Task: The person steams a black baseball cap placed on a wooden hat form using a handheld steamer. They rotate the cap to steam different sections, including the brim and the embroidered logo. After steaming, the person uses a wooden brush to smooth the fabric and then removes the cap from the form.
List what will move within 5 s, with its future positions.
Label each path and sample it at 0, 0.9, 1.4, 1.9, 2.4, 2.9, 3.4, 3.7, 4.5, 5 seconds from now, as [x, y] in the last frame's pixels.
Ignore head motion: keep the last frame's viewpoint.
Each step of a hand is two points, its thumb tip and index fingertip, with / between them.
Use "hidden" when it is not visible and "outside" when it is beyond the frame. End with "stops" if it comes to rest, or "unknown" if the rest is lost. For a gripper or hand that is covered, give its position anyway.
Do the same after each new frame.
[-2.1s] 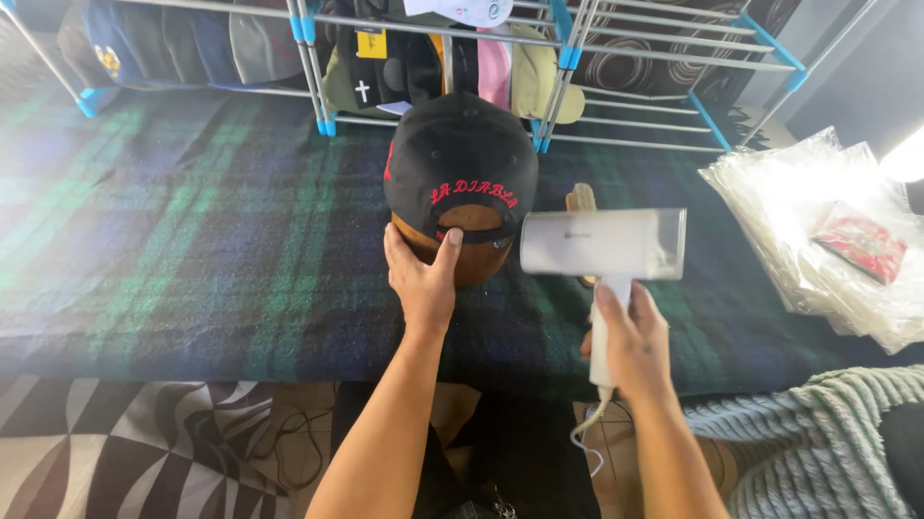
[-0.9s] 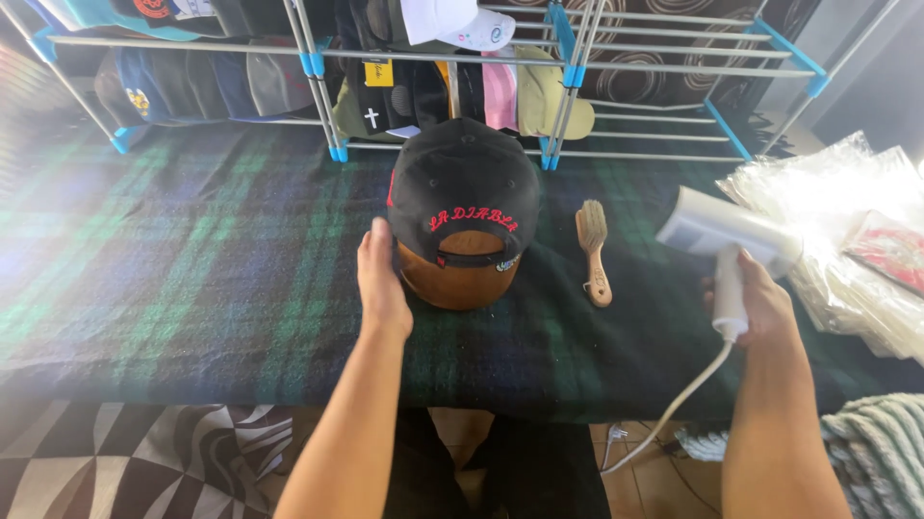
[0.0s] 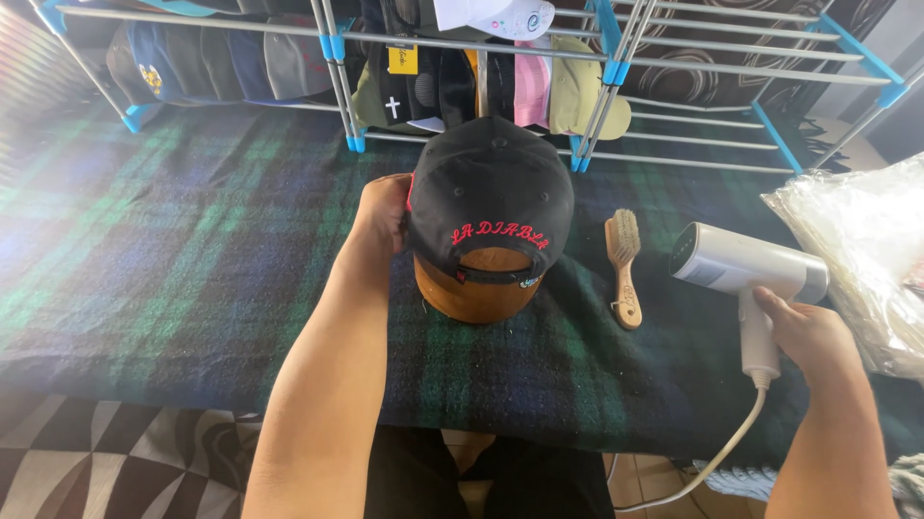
black baseball cap with red embroidery: [491, 198] [503, 109] [481, 237] [510, 53] [485, 95] [488, 158] [494, 234] [493, 238] stops
white handheld steamer: [751, 274] [763, 309] stops
left hand: [426, 187]/[434, 180] [405, 131]/[409, 131] [463, 79]/[447, 108] unknown
right hand: [760, 289]/[764, 329] [602, 153]/[596, 149] [685, 142]/[710, 38] [627, 105]/[651, 93] [583, 101]/[579, 129] [615, 198]/[593, 203] [590, 300]/[577, 291] [630, 190]/[620, 177] [567, 211]/[548, 207] [570, 229]/[551, 235]

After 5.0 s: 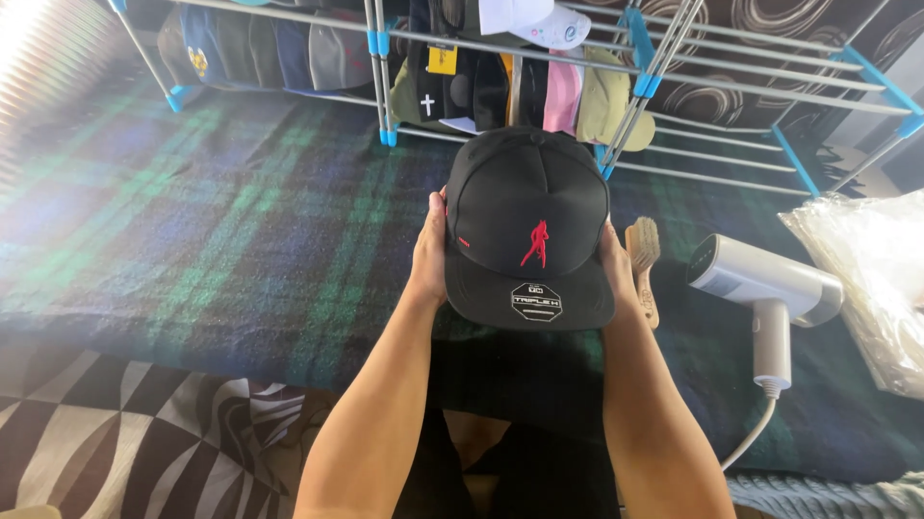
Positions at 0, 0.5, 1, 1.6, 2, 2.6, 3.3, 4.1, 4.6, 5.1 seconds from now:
white handheld steamer: [767, 288] [767, 288] [767, 288] [767, 288] [771, 297] [866, 249] [405, 48] [439, 60] [363, 163] [334, 187]
left hand: [439, 196]/[466, 176] [442, 203]/[453, 181] [457, 272]/[444, 251] [426, 276]/[424, 258] [422, 279]/[431, 271] [600, 387]/[575, 292] [403, 111]/[398, 118] [429, 86]/[405, 75] [382, 192]/[376, 205] [357, 224]/[348, 232]
right hand: [603, 222]/[579, 229] [620, 214]/[585, 228] [595, 275]/[601, 280] [714, 291]/[734, 302] [757, 330]/[770, 350] [708, 344]/[810, 296] [652, 239]/[649, 230] [616, 230]/[615, 228] [613, 242]/[608, 227] [613, 259]/[608, 246]

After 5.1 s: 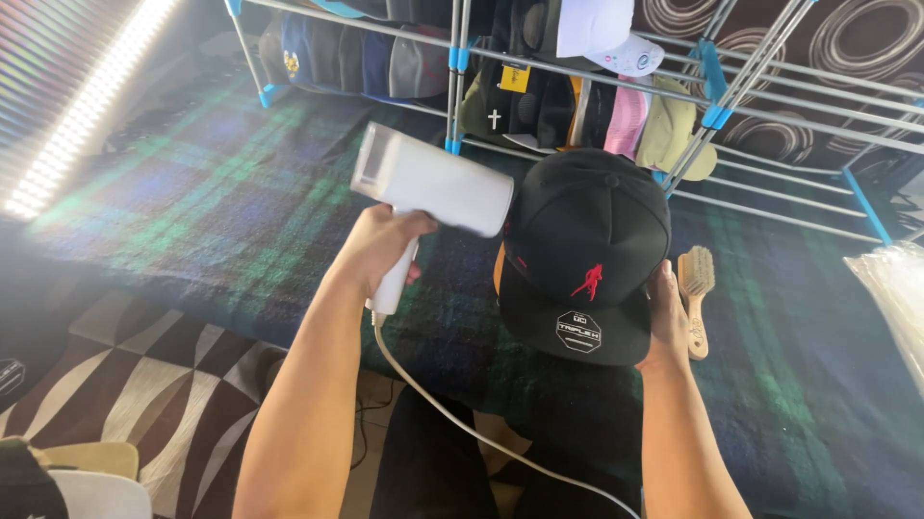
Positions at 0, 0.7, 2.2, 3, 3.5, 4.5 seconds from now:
white handheld steamer: [430, 187] [436, 219] [601, 75] [440, 214] [498, 129] [519, 323]
left hand: [432, 224]/[420, 231] [438, 250]/[428, 259] [570, 100]/[539, 75] [440, 242]/[430, 255] [503, 191]/[479, 178] [482, 335]/[468, 315]
right hand: [670, 285]/[664, 272] [666, 281]/[649, 268] [667, 267]/[645, 262] [669, 283]/[653, 271] [633, 316]/[627, 316] [637, 315]/[620, 297]

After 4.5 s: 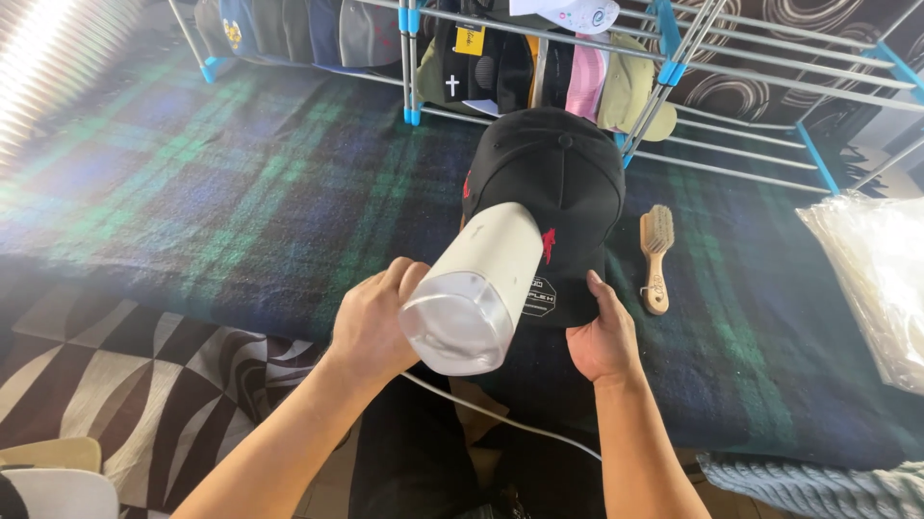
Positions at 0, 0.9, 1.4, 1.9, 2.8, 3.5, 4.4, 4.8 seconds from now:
black baseball cap with red embroidery: [550, 209] [549, 249] [545, 215] [541, 218] [542, 219] [539, 216] [540, 212] [577, 222]
white handheld steamer: [472, 287] [510, 171] [443, 275] [407, 150] [455, 51] [410, 86] [385, 195] [454, 212]
left hand: [438, 302]/[423, 283] [473, 228]/[452, 194] [409, 270]/[404, 252] [410, 203]/[378, 205] [440, 103]/[425, 116] [406, 126]/[389, 132] [390, 229]/[381, 238] [493, 280]/[491, 257]
right hand: [591, 273]/[574, 256] [597, 276]/[576, 259] [591, 278]/[575, 261] [590, 273]/[572, 256] [591, 273]/[573, 252] [587, 273]/[569, 258] [585, 274]/[570, 260] [546, 376]/[551, 303]

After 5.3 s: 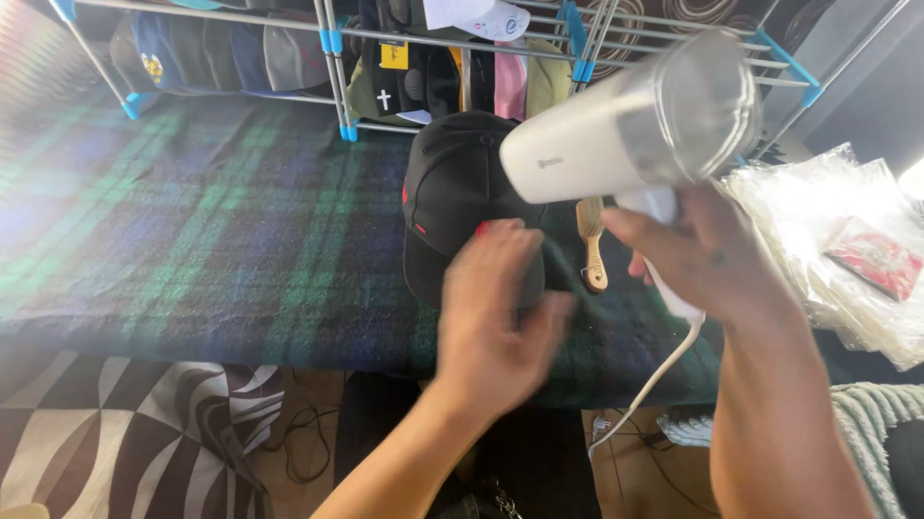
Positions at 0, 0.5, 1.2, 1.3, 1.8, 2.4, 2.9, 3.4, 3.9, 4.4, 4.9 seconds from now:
black baseball cap with red embroidery: [462, 199] [478, 216] [477, 215] [477, 215] [479, 212] stops
white handheld steamer: [631, 140] [575, 114] [638, 176] [606, 136] [627, 144] [651, 123] [606, 85] [613, 236] [621, 210] [651, 158] [562, 56]
left hand: [558, 303]/[525, 241] [458, 291]/[468, 290] [455, 299]/[466, 285] [456, 299]/[466, 286] [451, 296]/[466, 292] [456, 294]/[481, 296] [456, 292]/[483, 289] [445, 293]/[477, 302] [445, 292]/[478, 302] [447, 297]/[476, 296] [457, 297]/[481, 290]
right hand: [611, 218]/[614, 217] [579, 163]/[581, 135] [609, 233]/[629, 255] [590, 190]/[616, 203] [633, 163]/[626, 194] [643, 170]/[642, 174] [618, 111]/[621, 133] [617, 250]/[607, 276] [618, 231]/[600, 249] [628, 197]/[637, 219] [577, 61]/[599, 90]

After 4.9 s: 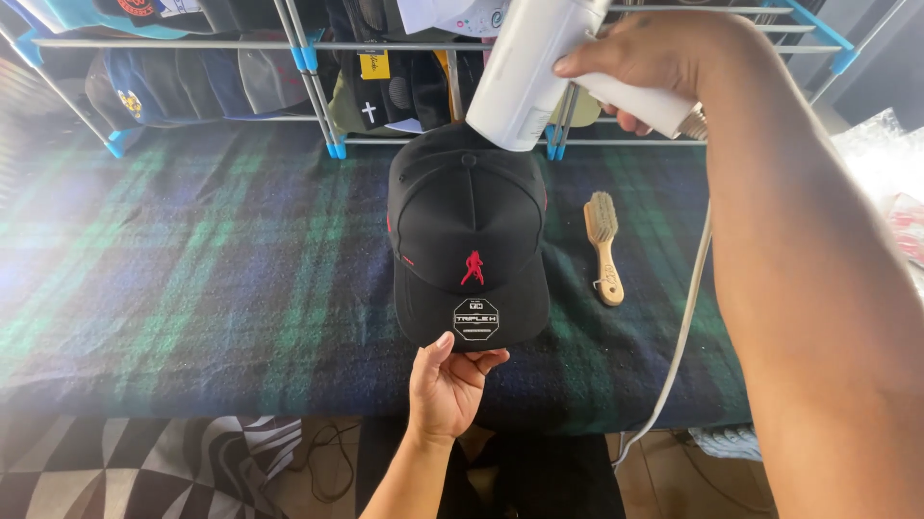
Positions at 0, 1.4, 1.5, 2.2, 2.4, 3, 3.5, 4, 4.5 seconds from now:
black baseball cap with red embroidery: [468, 236] [462, 240] [458, 236] [464, 239] [461, 239] [458, 238] [458, 235] [449, 237] [465, 218]
white handheld steamer: [541, 61] [616, 218] [611, 239] [559, 73] [583, 130] [621, 119] [610, 279] [532, 283] [370, 270]
left hand: [450, 334]/[476, 325] [436, 333]/[471, 331] [433, 334]/[468, 330] [446, 334]/[468, 322] [445, 337]/[471, 327] [446, 335]/[471, 327] [437, 334]/[457, 320] [450, 367]/[455, 308] [480, 380]/[473, 394]
right hand: [559, 66]/[588, 94] [615, 235]/[598, 260] [612, 256]/[600, 286] [582, 91]/[592, 105] [596, 143]/[582, 171] [621, 181]/[633, 173] [592, 324]/[608, 371] [548, 343]/[566, 337] [407, 324]/[450, 296]

